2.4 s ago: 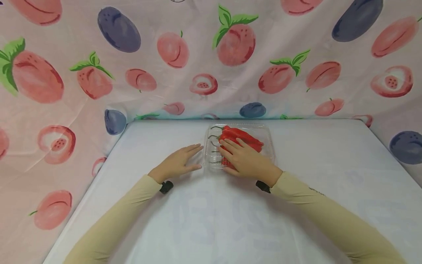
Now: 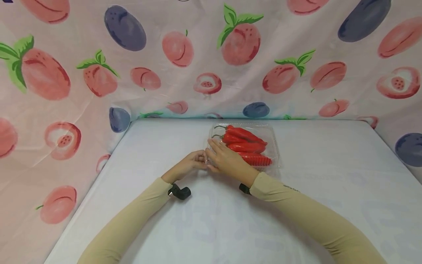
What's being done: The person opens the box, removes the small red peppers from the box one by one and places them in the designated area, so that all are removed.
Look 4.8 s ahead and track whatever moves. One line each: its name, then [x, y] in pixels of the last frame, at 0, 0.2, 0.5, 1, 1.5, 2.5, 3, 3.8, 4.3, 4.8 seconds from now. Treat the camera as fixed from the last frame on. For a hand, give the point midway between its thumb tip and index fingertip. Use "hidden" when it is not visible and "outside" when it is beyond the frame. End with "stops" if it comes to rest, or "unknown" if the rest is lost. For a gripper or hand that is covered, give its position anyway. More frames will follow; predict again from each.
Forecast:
right hand: [209, 157] [210, 157] [209, 157] [209, 158] [221, 157] [268, 156] [279, 154] [282, 136] [283, 119] [278, 108]

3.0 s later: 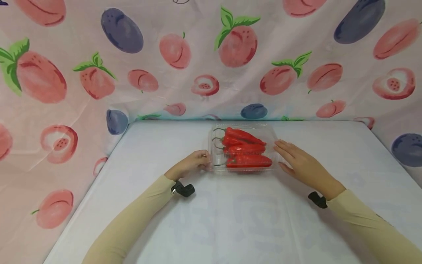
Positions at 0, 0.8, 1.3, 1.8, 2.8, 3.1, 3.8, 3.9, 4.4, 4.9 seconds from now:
clear plastic clamshell box: [244, 149] [244, 151] [244, 150] [243, 148] [244, 148] [245, 150] [245, 155] [245, 155] [246, 160] [245, 160]
left hand: [210, 162] [209, 165] [209, 166] [210, 159] [210, 161] [210, 165] [210, 172] [210, 173] stops
right hand: [277, 155] [279, 137] [280, 120] [276, 109] [278, 109] [279, 112] [275, 129] [275, 130] [274, 134] [272, 137]

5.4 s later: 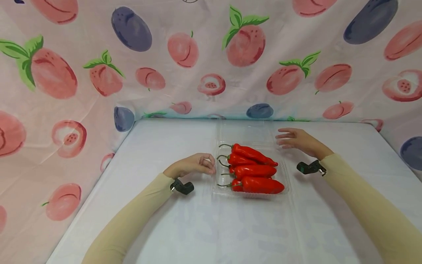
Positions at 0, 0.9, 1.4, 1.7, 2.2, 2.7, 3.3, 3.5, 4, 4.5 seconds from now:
left hand: [214, 170] [214, 168] [209, 159] [210, 150] [228, 152] [236, 150] [248, 156] [253, 163] [263, 174] [260, 175]
right hand: [279, 136] [283, 154] [285, 158] stops

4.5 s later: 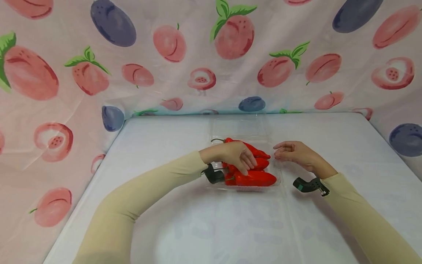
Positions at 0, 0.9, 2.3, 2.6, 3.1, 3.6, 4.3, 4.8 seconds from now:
small red pepper: [252, 179] [252, 179] [252, 178] [251, 177] [251, 177] [251, 176] [248, 167] [242, 151]
left hand: [253, 170] [242, 174] [244, 177] [245, 175] [244, 176] [244, 173] [236, 164] [228, 148]

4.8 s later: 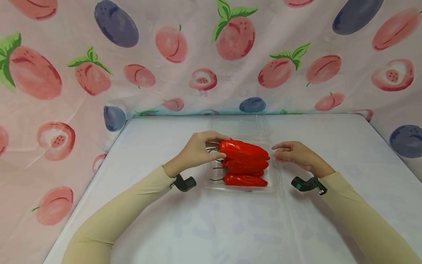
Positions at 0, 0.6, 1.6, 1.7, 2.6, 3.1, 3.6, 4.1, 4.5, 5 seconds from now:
small red pepper: [243, 150] [227, 131] [200, 119] [197, 119] [182, 120] [181, 121] [182, 125] [183, 127] stops
left hand: [229, 148] [212, 131] [187, 120] [185, 120] [171, 119] [172, 120] [174, 123] [175, 126] stops

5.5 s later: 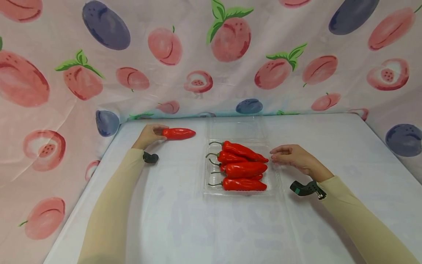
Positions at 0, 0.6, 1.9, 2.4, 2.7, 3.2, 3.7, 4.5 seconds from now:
left hand: [169, 134] [169, 134] [160, 128] [170, 127] [178, 129] [191, 137] [208, 145] [227, 155]

